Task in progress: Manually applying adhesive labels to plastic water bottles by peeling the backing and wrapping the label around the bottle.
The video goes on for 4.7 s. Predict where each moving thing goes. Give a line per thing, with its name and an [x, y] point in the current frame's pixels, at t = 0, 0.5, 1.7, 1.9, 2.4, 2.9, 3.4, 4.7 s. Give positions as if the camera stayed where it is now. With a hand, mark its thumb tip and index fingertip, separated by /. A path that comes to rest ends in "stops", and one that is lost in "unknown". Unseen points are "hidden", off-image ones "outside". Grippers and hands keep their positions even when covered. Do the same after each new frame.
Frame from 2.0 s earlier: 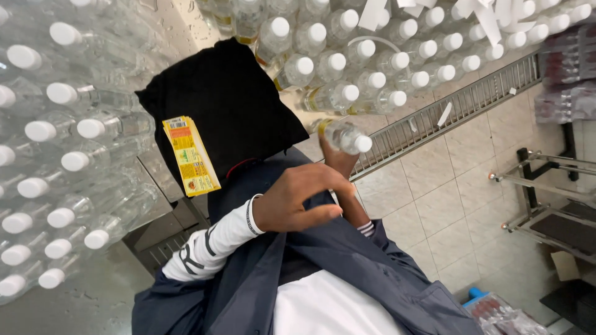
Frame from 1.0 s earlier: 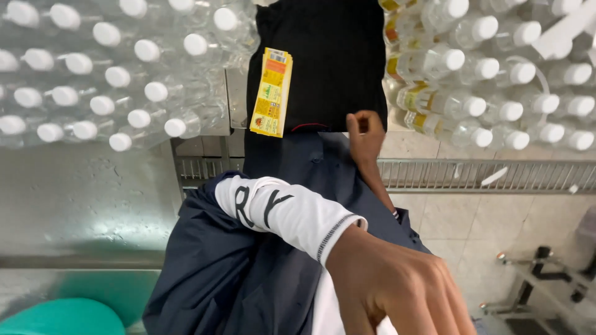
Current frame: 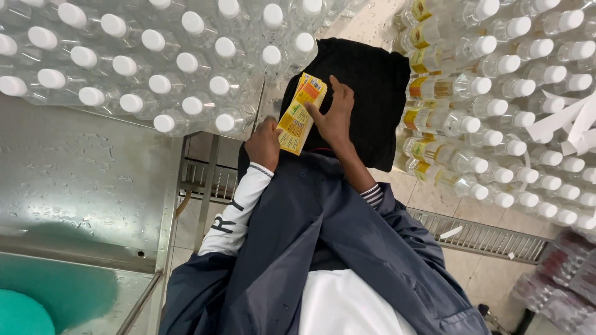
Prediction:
clear water bottle with white cap: [295, 58] [309, 61] [376, 115] [383, 114] [384, 109] stops
yellow adhesive label: [302, 112] [295, 118] [310, 108] [314, 100] [321, 147] [375, 106] [334, 84] [348, 108]
left hand: [281, 128]/[275, 128] [269, 144]/[268, 145] [294, 134]/[285, 134] [310, 134]/[301, 124] [327, 110]/[327, 125] [344, 141]/[342, 141] [339, 134]/[335, 131] [357, 143]/[352, 144]
right hand: [306, 104]/[331, 75] [294, 68]/[317, 47] [363, 120]/[391, 110] [364, 122]/[403, 107] [347, 132]/[346, 125] [377, 115]/[374, 111] [350, 143]/[367, 124] [379, 140]/[374, 138]

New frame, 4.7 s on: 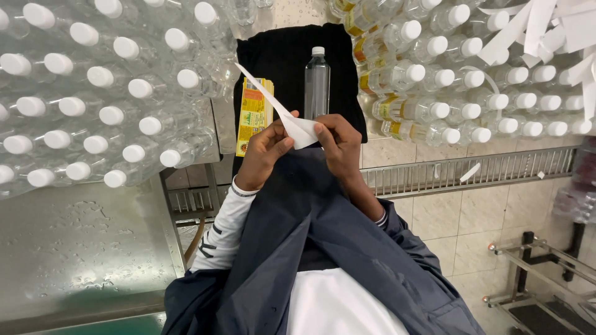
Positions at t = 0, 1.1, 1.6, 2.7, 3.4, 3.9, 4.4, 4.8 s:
yellow adhesive label: [277, 106] [290, 103] [265, 109] [252, 104] [255, 110] [257, 109] [249, 110] [248, 111]
left hand: [297, 136]/[295, 138] [298, 138]/[294, 140] [299, 138]/[298, 137] [286, 133]/[282, 132] [288, 134]/[285, 139] [290, 133]/[281, 146] stops
right hand: [319, 124]/[316, 124] [309, 136]/[301, 124] [300, 142]/[296, 128] [291, 144]/[284, 131] [297, 136]/[289, 131] [297, 136]/[290, 129] [291, 143]/[283, 131] [288, 139]/[281, 134]

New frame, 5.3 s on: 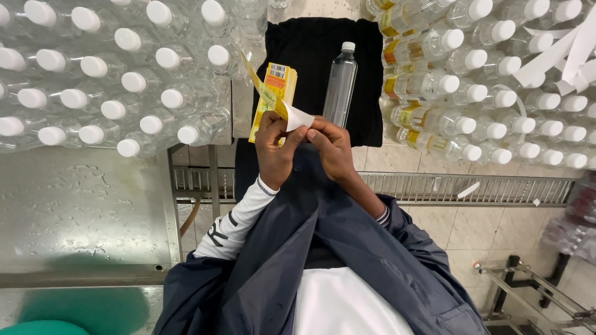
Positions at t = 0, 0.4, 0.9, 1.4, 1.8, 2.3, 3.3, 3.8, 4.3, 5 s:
yellow adhesive label: [273, 97] [270, 95] [269, 95] [290, 111] [302, 115] [326, 116] [300, 121] [309, 118] [284, 107] [323, 149]
white backing paper strip: hidden hidden hidden [318, 110] [316, 146] [321, 141] [333, 127] [467, 103] hidden hidden
left hand: [306, 127]/[295, 138] [309, 127]/[295, 137] [308, 128]/[295, 138] [296, 135]/[294, 134] [266, 141]/[260, 135] [319, 134]/[315, 129] [309, 142]/[310, 145] [259, 139]/[256, 132] [288, 136]/[294, 139] [293, 130]/[305, 132]
right hand: [309, 130]/[301, 126] [315, 126]/[306, 121] [312, 130]/[304, 121] [335, 116]/[329, 110] [480, 118]/[474, 114] [346, 141]/[351, 129] [347, 118]/[338, 114] [553, 103]/[543, 100] [583, 110]/outside [339, 151]/[339, 126]

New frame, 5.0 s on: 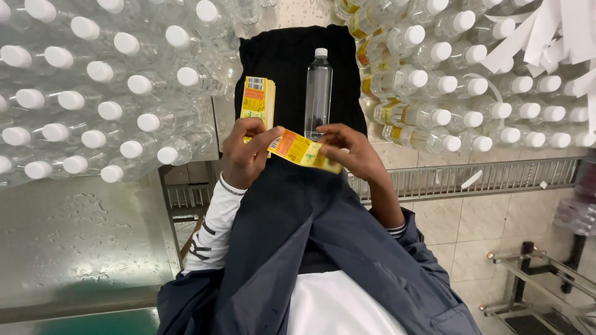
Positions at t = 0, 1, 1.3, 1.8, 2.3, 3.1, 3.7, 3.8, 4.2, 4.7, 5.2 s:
clear water bottle with white cap: [319, 94] [319, 94] [319, 94] [319, 94] [319, 94] [319, 94] [319, 94] [319, 94] [316, 94] [320, 91] [313, 123]
yellow adhesive label: [304, 151] [313, 118] [318, 119] [319, 120] [317, 121] [317, 121] [316, 123] [315, 121] [311, 123] [303, 117] [305, 160]
left hand: [272, 135]/[283, 135] [288, 129]/[288, 131] [294, 124]/[289, 127] [298, 126]/[296, 123] [295, 125]/[293, 121] [295, 126]/[294, 121] [293, 125]/[292, 123] [294, 126]/[293, 123] [291, 128]/[292, 124] [310, 158]/[299, 131] [285, 110]/[317, 101]
right hand: [321, 151]/[319, 127] [352, 116]/[363, 113] [348, 119]/[353, 117] [350, 118]/[353, 119] [349, 119]/[351, 120] [349, 119]/[350, 121] [360, 117]/[366, 114] [333, 119]/[329, 123] [321, 72]/[333, 58] [309, 83]/[346, 64] [303, 123]/[330, 85]

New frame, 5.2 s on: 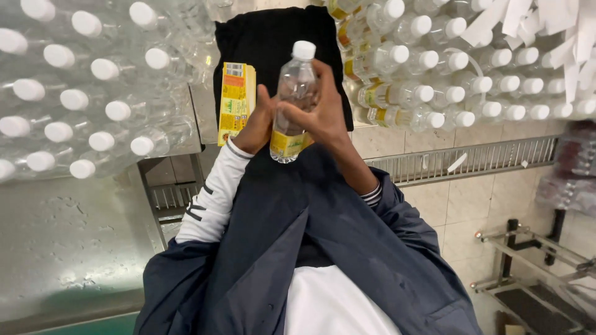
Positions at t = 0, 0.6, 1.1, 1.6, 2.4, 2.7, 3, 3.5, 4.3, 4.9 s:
clear water bottle with white cap: [294, 104] [262, 98] [332, 119] [361, 100] [328, 108] [357, 99] [375, 91] [374, 96] stops
clear water bottle with white cap: [179, 69] [179, 69] [179, 69] [179, 69] [179, 69] [179, 69] [179, 69] [179, 69] [287, 63] [261, 75]
yellow adhesive label: [288, 142] [284, 129] [322, 144] [335, 131] [355, 111] [355, 101] [354, 91] [352, 96] stops
yellow adhesive label: hidden hidden hidden hidden hidden hidden hidden [237, 101] [225, 122] [249, 113]
left hand: [263, 91]/[297, 82] [266, 81]/[252, 68] [347, 141]/[345, 97] [371, 110]/[375, 81] [335, 124]/[339, 89] [369, 105]/[372, 77] [371, 107]/[370, 71] [236, 126]/[216, 117] [211, 147]/[211, 139] [236, 125]/[233, 126]
right hand: [283, 104]/[309, 63] [269, 138]/[289, 98] [299, 157]/[310, 122] [345, 110]/[368, 100] [343, 117]/[372, 103] [329, 125]/[345, 115] [305, 134]/[314, 114] [263, 116]/[265, 102] [276, 69]/[295, 51] [242, 124]/[241, 107]

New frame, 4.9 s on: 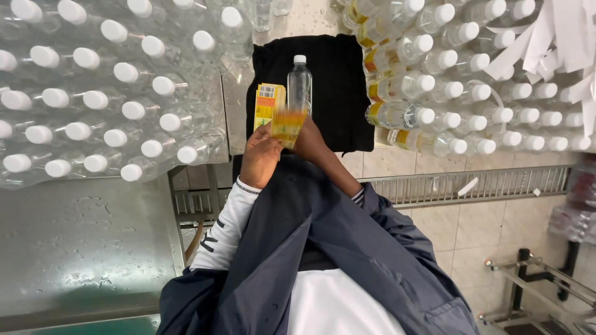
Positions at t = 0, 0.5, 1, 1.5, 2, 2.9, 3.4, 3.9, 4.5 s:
clear water bottle with white cap: [299, 93] [355, 102] [363, 102] stops
yellow adhesive label: [288, 127] [312, 138] [321, 133] [308, 144] [307, 136] [288, 113] [296, 107] [321, 131] [334, 145]
white backing paper strip: hidden hidden hidden hidden hidden [337, 113] [591, 50] [494, 19] [494, 19]
left hand: [275, 137]/[271, 138] [294, 128]/[305, 130] [306, 124]/[299, 118] [312, 139]/[305, 138] [309, 134]/[305, 133] [267, 122]/[266, 119] [279, 116]/[276, 113] [316, 120]/[312, 118] [329, 126]/[330, 117]
right hand: [275, 136]/[276, 121] [354, 115]/[360, 106] [327, 131]/[335, 111] [307, 147]/[309, 129] [308, 139]/[311, 132] [364, 116]/[355, 114] [586, 98]/outside [339, 122]/[340, 103] [332, 127]/[331, 120]

